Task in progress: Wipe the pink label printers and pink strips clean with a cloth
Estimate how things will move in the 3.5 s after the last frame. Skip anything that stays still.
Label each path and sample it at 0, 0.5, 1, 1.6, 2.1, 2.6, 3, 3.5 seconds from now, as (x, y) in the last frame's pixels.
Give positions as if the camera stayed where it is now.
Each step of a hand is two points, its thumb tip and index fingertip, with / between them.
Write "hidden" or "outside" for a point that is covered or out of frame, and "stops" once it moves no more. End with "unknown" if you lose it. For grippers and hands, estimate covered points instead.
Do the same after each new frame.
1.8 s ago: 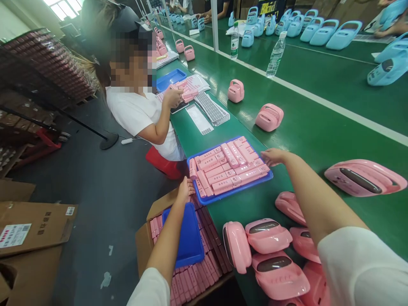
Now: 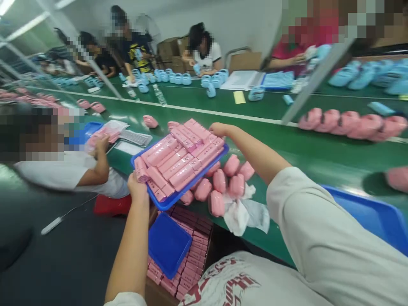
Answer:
blue tray of pink strips: (180, 162) (259, 191) (315, 239) (291, 239) (285, 225) (286, 218) stops
pink label printer: hidden hidden (283, 168) (283, 168) (283, 168) (283, 168) (283, 168) (289, 161)
left hand: (141, 167)/(143, 173) (207, 183)/(205, 187) (262, 248)/(262, 253) (263, 272)/(270, 275) (260, 252)/(267, 259) (264, 258)/(266, 266) (278, 167)/(276, 155) (281, 155)/(277, 153)
right hand: (210, 135)/(213, 138) (310, 165)/(306, 168) (326, 197)/(325, 194) (287, 197)/(284, 192) (283, 186)/(281, 184) outside outside outside

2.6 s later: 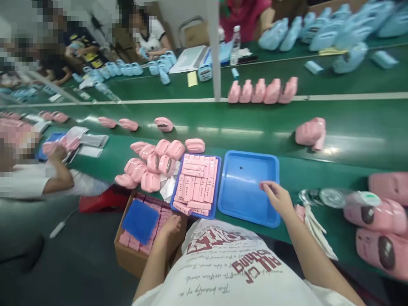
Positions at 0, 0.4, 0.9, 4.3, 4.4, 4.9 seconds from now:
pink label printer: (195, 145) (195, 145) (195, 139) hidden hidden (188, 177)
pink label printer: (375, 212) (375, 212) (375, 212) (366, 205) (331, 180) (246, 122)
white cloth: (319, 231) (319, 231) (319, 231) (395, 209) (354, 183) (251, 119)
pink strip: (300, 212) (296, 217) (297, 217) (247, 132) stops
left hand: (180, 213)/(180, 217) (186, 146)/(186, 137) (186, 136)/(188, 134) unknown
right hand: (263, 184)/(257, 184) (293, 223)/(304, 217) (304, 220)/(307, 216) (381, 198)/(384, 204) unknown

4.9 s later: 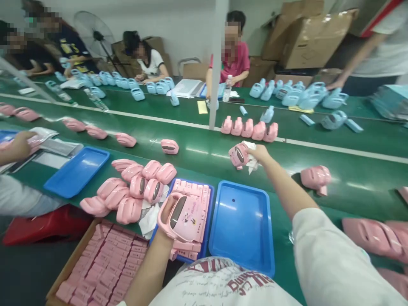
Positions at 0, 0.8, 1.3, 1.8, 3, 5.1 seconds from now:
pink label printer: (184, 216) (192, 223) (203, 244) hidden (294, 232) (224, 217)
pink label printer: (240, 155) (245, 161) stops
white cloth: (252, 158) (198, 192) (200, 240) (221, 217) (401, 257) hidden
left hand: (172, 195)/(180, 199) (182, 198)/(189, 193) (199, 206)/(197, 209) unknown
right hand: (245, 150)/(248, 151) (211, 201)/(202, 189) (222, 285)/(198, 243) (225, 245)/(220, 208) outside/(393, 249) unknown

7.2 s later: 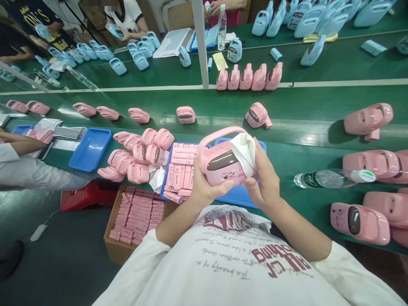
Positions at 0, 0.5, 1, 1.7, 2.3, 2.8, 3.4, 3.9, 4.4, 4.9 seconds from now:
pink label printer: (224, 162) (228, 170) (247, 174) (242, 162) (242, 140) (239, 139) (247, 153) (246, 154) (237, 158) (246, 158)
white cloth: (245, 152) (246, 162) (274, 150) (275, 153) (238, 163) (227, 146) (265, 135) (266, 140) (241, 147) (264, 166)
left hand: (233, 182)/(212, 152) (238, 190)/(214, 155) (241, 206)/(227, 164) unknown
right hand: (246, 181)/(257, 144) (251, 196)/(262, 159) (284, 188)/(264, 159) (274, 186)/(269, 152) (227, 184)/(237, 173) (228, 180)/(234, 150) (280, 165)/(250, 141) (270, 140)/(267, 136) (231, 168)/(223, 157) (258, 154)/(262, 163)

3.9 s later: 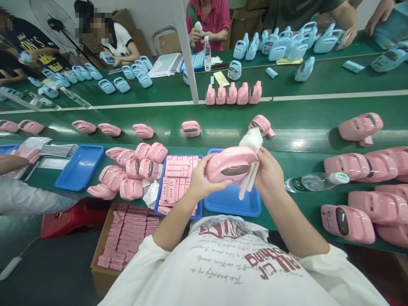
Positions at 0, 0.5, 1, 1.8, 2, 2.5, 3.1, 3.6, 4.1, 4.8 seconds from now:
pink label printer: (231, 167) (225, 171) (235, 175) (249, 158) (258, 155) (275, 167) (278, 163) stops
pink label printer: (191, 128) (191, 128) (191, 128) (198, 125) (198, 125) (204, 155) (210, 169) (213, 190) (219, 187) (237, 164)
white cloth: (251, 151) (229, 159) (253, 175) (259, 166) (266, 163) (277, 176) (256, 154) (223, 169) (237, 165) (257, 151)
left hand: (229, 183)/(216, 156) (231, 179)/(223, 162) (230, 184)/(228, 162) (196, 120)/(198, 122) (200, 130)/(198, 134) (198, 160)/(202, 162) (206, 161)/(205, 149) (205, 179)/(206, 163) (217, 154)/(212, 146) (226, 189)/(222, 158)
right hand: (255, 152)/(252, 147) (221, 179)/(213, 169) (246, 164)/(251, 172) (254, 153)/(260, 163) (263, 149)/(266, 159) (276, 162)/(280, 169) (255, 155)/(247, 151) (231, 201)/(218, 169) (235, 193)/(226, 167) (268, 163)/(245, 152)

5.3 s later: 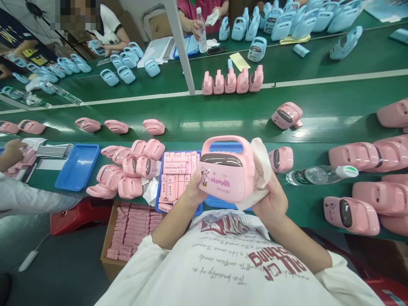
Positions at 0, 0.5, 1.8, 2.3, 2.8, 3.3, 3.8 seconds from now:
pink label printer: (226, 172) (235, 175) (255, 176) (280, 199) (279, 193) stops
white cloth: (260, 170) (267, 175) (272, 189) (304, 216) (322, 213) (270, 168) (224, 183)
pink strip: hidden hidden hidden (187, 161) (176, 152) (216, 157) (229, 159)
left hand: (201, 173)/(221, 158) (227, 201)/(219, 157) (237, 162)/(245, 170) (197, 162)/(199, 159) (175, 157)/(173, 153) (215, 172)/(207, 152) (221, 150)/(232, 157)
right hand: (265, 175)/(255, 159) (265, 191)/(263, 172) (279, 153)/(263, 166) (294, 201)/(304, 211) (312, 208)/(327, 199) (271, 168)/(276, 159) (225, 198)/(216, 183)

